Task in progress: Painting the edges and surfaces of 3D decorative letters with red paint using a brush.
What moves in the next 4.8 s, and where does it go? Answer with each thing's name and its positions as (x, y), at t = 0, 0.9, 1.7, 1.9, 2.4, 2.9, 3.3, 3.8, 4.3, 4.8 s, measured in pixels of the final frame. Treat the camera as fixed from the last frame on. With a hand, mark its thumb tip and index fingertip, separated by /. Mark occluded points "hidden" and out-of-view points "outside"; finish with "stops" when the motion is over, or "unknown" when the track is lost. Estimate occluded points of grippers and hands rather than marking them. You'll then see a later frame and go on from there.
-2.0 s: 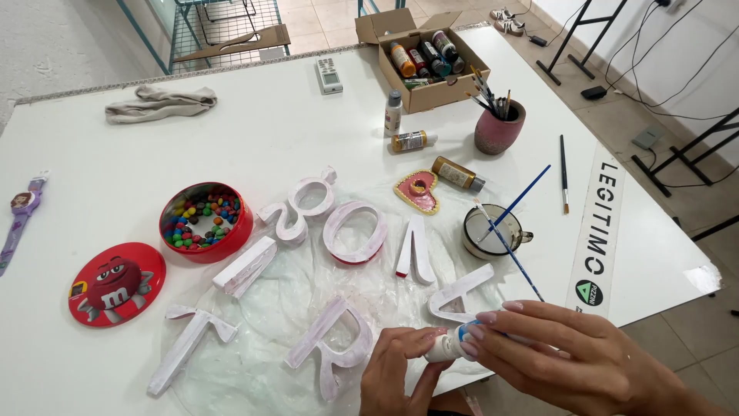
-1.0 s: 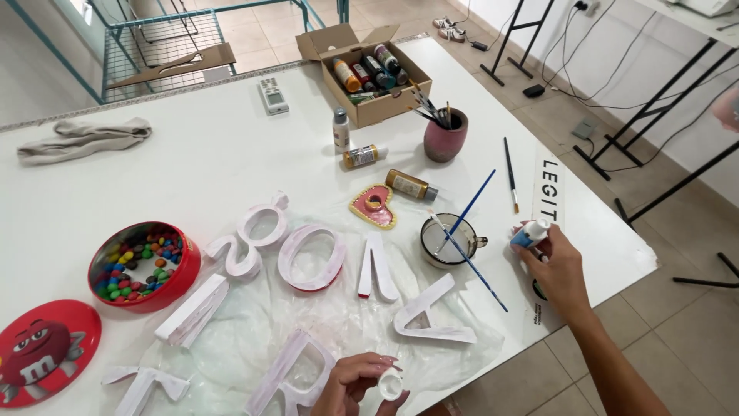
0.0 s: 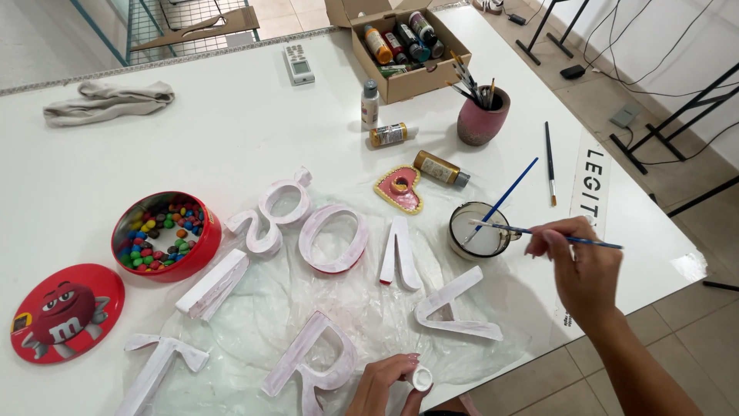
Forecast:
small white bottle cap: (421, 378) (316, 360) (304, 374) (306, 376) (303, 375) (256, 332) stops
blue paintbrush with white paint smears: (545, 235) (549, 248) (380, 390) (397, 377) (406, 327) (449, 326) (469, 331) (481, 354) (376, 348) (375, 344)
white and red 3D letter R: (313, 361) (313, 361) (313, 361) (313, 361) (313, 361) (313, 361) (313, 361) (333, 369) stops
left hand: (422, 379)/(417, 365) (314, 364)/(304, 351) (292, 372)/(290, 369) (292, 375)/(294, 370) (296, 375)/(287, 368) (262, 345)/(248, 317) (290, 399)/(269, 362) (302, 397)/(292, 372) (312, 400)/(300, 374) (316, 403)/(296, 385)
right hand: (551, 228)/(538, 236) (581, 249)/(556, 244) (388, 384)/(370, 372) (402, 364)/(386, 361) (428, 304)/(411, 326) (470, 301)/(458, 319) (494, 308)/(477, 325) (514, 353)/(483, 344) (361, 374)/(372, 329) (359, 368)/(370, 319)

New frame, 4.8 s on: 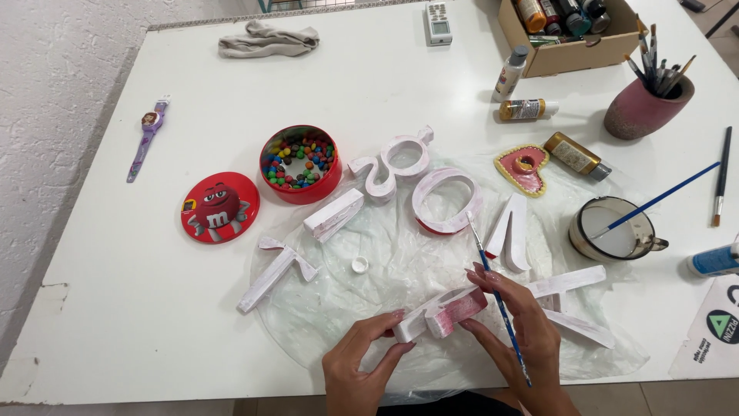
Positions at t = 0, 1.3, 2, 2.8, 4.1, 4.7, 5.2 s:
blue paintbrush with white paint smears: (499, 300) (562, 394) (564, 392) (514, 383) (505, 386) stops
white and red 3D letter R: (440, 313) (460, 307) (467, 304) (472, 302) (477, 303) (479, 301) (482, 297)
left hand: (412, 340)/(399, 318) (442, 333)/(444, 324) (442, 334)/(451, 330) (437, 340)/(440, 329) (440, 343)/(446, 332) (448, 340)/(452, 331) (453, 337)/(461, 328)
right hand: (461, 323)/(487, 280) (573, 403)/(544, 382) (563, 404)/(549, 383) (511, 375)/(496, 360) (501, 388)/(489, 369) (502, 391)/(491, 370) (501, 386)/(491, 363)

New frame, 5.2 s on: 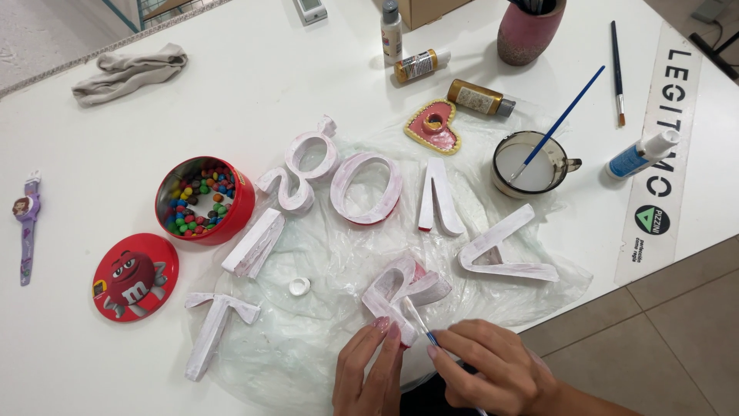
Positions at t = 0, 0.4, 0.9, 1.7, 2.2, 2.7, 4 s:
blue paintbrush with white paint smears: (455, 367) (487, 366) (462, 375) (471, 375) (496, 366) (462, 374) (515, 378)
right hand: (449, 376)/(436, 354) (466, 355)/(456, 345) (445, 370)/(437, 353) (446, 359)/(440, 348) (476, 362)/(471, 344) (445, 361)/(434, 347) (500, 371)/(490, 351)

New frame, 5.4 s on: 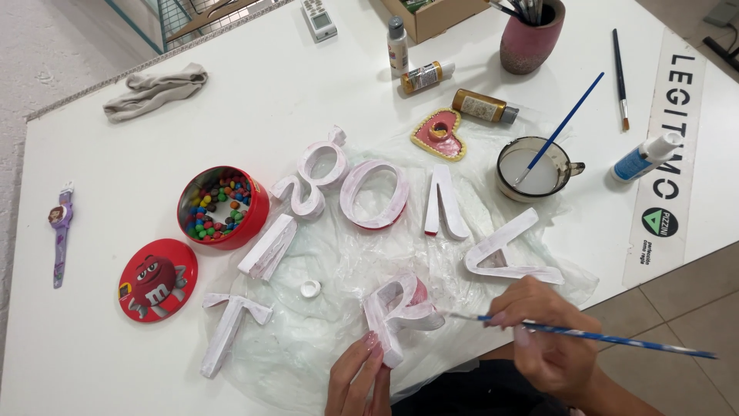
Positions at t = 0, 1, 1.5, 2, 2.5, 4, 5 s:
blue paintbrush with white paint smears: (581, 334) (536, 342) (529, 350) (512, 362) (509, 340) (487, 373) (485, 377)
white and red 3D letter R: (400, 313) (389, 317) (380, 326) (379, 326) (379, 325) (408, 307) (411, 306)
left hand: (385, 356)/(381, 350) (370, 357)/(361, 354) (360, 369)/(345, 361) (360, 368)/(347, 362) (359, 368)/(347, 360) (403, 343)/(403, 338) (409, 347)/(412, 341)
right hand: (514, 321)/(497, 320) (496, 333)/(468, 324) (495, 344)/(460, 342) (473, 358)/(442, 351) (473, 336)/(441, 332) (473, 372)/(455, 359) (458, 361)/(446, 346)

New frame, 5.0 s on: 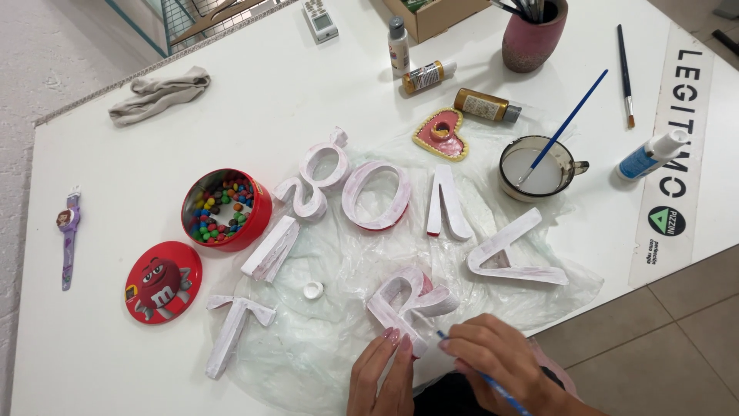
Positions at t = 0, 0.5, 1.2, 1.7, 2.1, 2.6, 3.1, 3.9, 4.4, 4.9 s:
blue paintbrush with white paint smears: (483, 376) (546, 363) (573, 362) (500, 260) (503, 272) (690, 337) (622, 313) (457, 378) (469, 382) (463, 317)
white and red 3D letter R: (409, 305) (410, 306) (410, 307) (409, 309) (407, 309) (381, 325) (366, 334) (385, 340) stops
left hand: (407, 345)/(410, 340) (407, 347)/(411, 342) (414, 351)/(416, 346) (415, 352)/(422, 352) (414, 352)/(420, 354) unknown
right hand: (456, 360)/(444, 345) (522, 349)/(505, 335) (523, 344)/(502, 340) (467, 279)/(462, 290) (465, 289)/(464, 301) (641, 318)/(601, 309) (594, 307)/(550, 293) (447, 369)/(412, 368) (456, 370)/(424, 369) (442, 329)/(421, 331)

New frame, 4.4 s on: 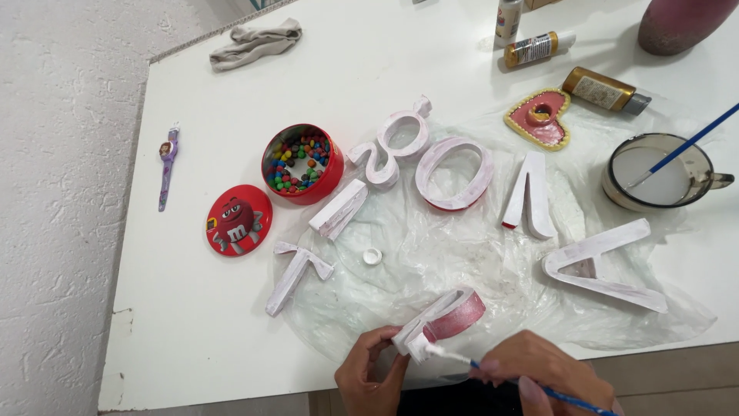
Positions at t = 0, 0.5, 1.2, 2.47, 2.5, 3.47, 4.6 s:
blue paintbrush with white paint smears: (533, 387) (538, 320) (554, 337) (569, 379) (565, 380) (436, 235) (457, 388)
white and red 3D letter R: (439, 322) (438, 323) (438, 323) (437, 323) (438, 324) (387, 360) (394, 339)
left hand: (407, 346)/(397, 331) (411, 345)/(399, 331) (408, 347)/(399, 332) (416, 342)/(403, 332) (416, 342)/(403, 332) (354, 402)/(356, 358) (378, 362)/(357, 345)
right hand: (520, 371)/(483, 362) (510, 326)/(485, 323) (514, 342)/(487, 338) (538, 366)/(509, 355) (534, 368)/(504, 354) (414, 240)/(407, 241) (493, 386)/(483, 395)

